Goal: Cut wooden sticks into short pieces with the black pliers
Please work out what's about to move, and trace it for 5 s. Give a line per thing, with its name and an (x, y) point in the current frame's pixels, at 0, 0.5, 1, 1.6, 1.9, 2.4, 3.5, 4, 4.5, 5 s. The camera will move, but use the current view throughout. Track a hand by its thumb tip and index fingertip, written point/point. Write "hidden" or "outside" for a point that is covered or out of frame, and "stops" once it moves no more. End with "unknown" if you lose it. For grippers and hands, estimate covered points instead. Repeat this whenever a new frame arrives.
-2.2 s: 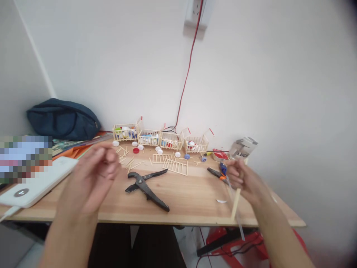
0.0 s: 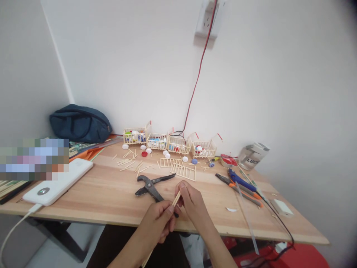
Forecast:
long wooden stick: (170, 210) (171, 199) (166, 194) (162, 194) (162, 197) (128, 181) (126, 177) (137, 179) (139, 168) (144, 170)
long wooden stick: (171, 211) (173, 200) (166, 194) (162, 194) (161, 198) (128, 182) (124, 176) (135, 178) (138, 168) (143, 169)
short wooden stick: hidden (178, 192) (171, 188) (169, 185) (170, 189) (171, 173) (148, 163) (146, 164) (151, 161) (150, 163)
left hand: (178, 205)/(179, 215) (174, 198)/(176, 208) (167, 195)/(169, 204) (164, 196)/(162, 204) (163, 200)/(161, 207) (134, 177)/(133, 184) (131, 173)/(131, 176) (145, 167)/(144, 171) (143, 168)/(142, 173) (145, 171)/(147, 175)
right hand: (182, 184)/(178, 198) (183, 180)/(179, 193) (175, 175)/(172, 188) (177, 176)/(170, 181) (175, 179)/(170, 186) (165, 171)/(162, 174) (147, 160)/(149, 165) (145, 166)/(142, 166) (153, 156)/(152, 162) (151, 160)/(151, 165)

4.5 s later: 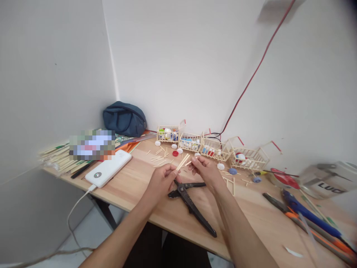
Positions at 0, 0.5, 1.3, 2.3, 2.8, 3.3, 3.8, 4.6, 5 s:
long wooden stick: (176, 170) (180, 172) (181, 173) (171, 182) (179, 178) (180, 179) (180, 181) (181, 177) (180, 176)
long wooden stick: (177, 170) (183, 172) (183, 173) (139, 172) stops
short wooden stick: (187, 164) (187, 165) (187, 168) (189, 168) (183, 174) (184, 175) (185, 177) (186, 175) (185, 173)
left hand: (180, 171)/(179, 176) (182, 174)/(183, 178) (183, 176)/(183, 181) (166, 165)/(168, 162) (180, 180)/(181, 184) (181, 182)/(180, 189) (182, 184)/(179, 190) (183, 181)/(182, 186) (182, 179)/(181, 185)
right hand: (191, 159)/(188, 165) (188, 162)/(187, 167) (191, 163)/(186, 160) (193, 163)/(188, 165) (187, 168)/(183, 170) (190, 167)/(181, 171) (190, 170)/(183, 175) (189, 167)/(186, 171) (189, 168)/(185, 168)

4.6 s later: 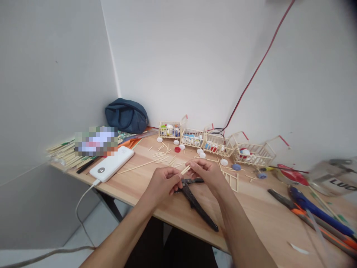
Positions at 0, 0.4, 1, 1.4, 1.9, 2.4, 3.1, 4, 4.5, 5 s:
black pliers: (192, 197) (192, 197) (192, 197) (192, 197) (192, 197) (184, 193) (198, 172) (194, 155) stops
long wooden stick: (182, 173) (181, 172) (181, 172) (180, 171) (168, 162) (161, 158) (166, 153) (186, 146) (187, 148) (186, 151)
short wooden stick: (186, 170) (185, 168) (185, 168) (184, 168) (178, 165) (175, 167) (175, 167) hidden hidden hidden
left hand: (184, 176)/(183, 182) (183, 174)/(182, 180) (181, 175)/(179, 177) (178, 174)/(179, 178) (164, 169)/(166, 172) (160, 166)/(162, 168) (167, 156)/(166, 158) (189, 147)/(185, 150) (188, 151)/(184, 153) (185, 154)/(184, 155)
right hand: (190, 163)/(187, 167) (190, 163)/(186, 163) (190, 163)/(188, 165) (188, 162)/(187, 165) (183, 158)/(183, 159) (191, 208)/(187, 182) (203, 175)/(196, 171) (197, 161)/(191, 163) (196, 164)/(192, 166) (195, 165)/(193, 171)

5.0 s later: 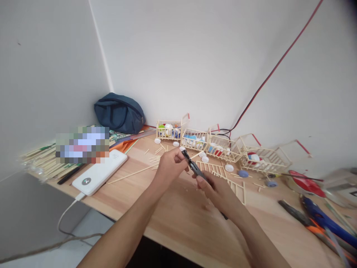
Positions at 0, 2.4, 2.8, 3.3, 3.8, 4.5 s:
black pliers: (197, 170) (211, 172) (223, 167) (220, 169) (216, 168) (213, 165)
long wooden stick: (187, 159) hidden (202, 175) stops
left hand: (186, 163)/(184, 165) (182, 168)/(184, 170) (200, 177)/(201, 184) (207, 177)/(206, 184) (206, 177)/(202, 187) (203, 178)/(201, 186)
right hand: (198, 178)/(195, 182) (207, 169)/(200, 173) (208, 169)/(208, 171) (209, 173)/(207, 172) (205, 173)/(205, 177) (204, 172)/(205, 178)

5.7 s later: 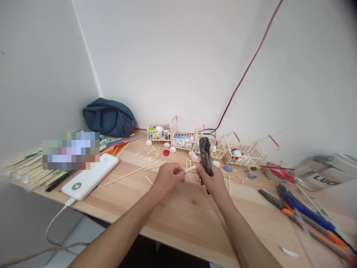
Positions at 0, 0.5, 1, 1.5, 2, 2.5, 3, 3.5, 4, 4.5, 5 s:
black pliers: (206, 159) (207, 159) (206, 159) (207, 162) (207, 163) (198, 165) (188, 165) (186, 166) (187, 166) (186, 168) (183, 168)
long wooden stick: (188, 170) (188, 171) (188, 170) (189, 169) (190, 169) (177, 155) (176, 151) (179, 156) (180, 158) (178, 158) (176, 160)
left hand: (183, 174)/(185, 178) (184, 174)/(186, 178) (183, 173)/(185, 179) (183, 173)/(185, 179) (184, 173)/(186, 179) (175, 160)/(176, 164) (176, 155)/(171, 158) (179, 160)/(173, 160) (179, 162)/(174, 162) (178, 161)/(176, 163) (175, 162)/(174, 164)
right hand: (197, 164)/(198, 168) (198, 163)/(199, 169) (197, 163)/(199, 170) (199, 164)/(198, 167) (200, 164)/(199, 165) (198, 160)/(189, 168) (187, 173)/(188, 173) (185, 175)/(186, 171) (185, 177)/(188, 174) (182, 177)/(190, 183) (181, 175)/(187, 184)

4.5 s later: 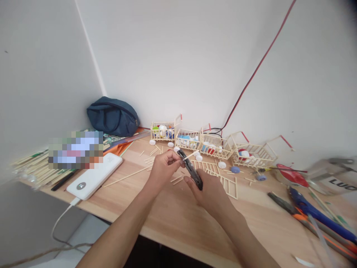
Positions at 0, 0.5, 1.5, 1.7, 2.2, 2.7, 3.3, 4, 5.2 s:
black pliers: (191, 169) (188, 169) (200, 163) (206, 164) (207, 167) (207, 168) (206, 167) (204, 165) (212, 160)
long wooden stick: (184, 159) (181, 160) (184, 171) (186, 172) (190, 172) (193, 175) (192, 175) (192, 176) (193, 171)
left hand: (183, 162)/(181, 164) (180, 163)/(179, 165) (182, 173)/(181, 176) (175, 177)/(174, 179) (192, 174)/(189, 177) (195, 176)/(195, 181) (196, 176)/(193, 183) (195, 177)/(190, 184) (187, 174)/(187, 177)
right hand: (188, 178)/(195, 185) (186, 176)/(192, 185) (193, 168)/(194, 171) (197, 166)/(197, 172) (198, 168)/(196, 174) (199, 170)/(197, 173) (198, 172)/(196, 177) (195, 171)/(196, 174) (202, 164)/(202, 171)

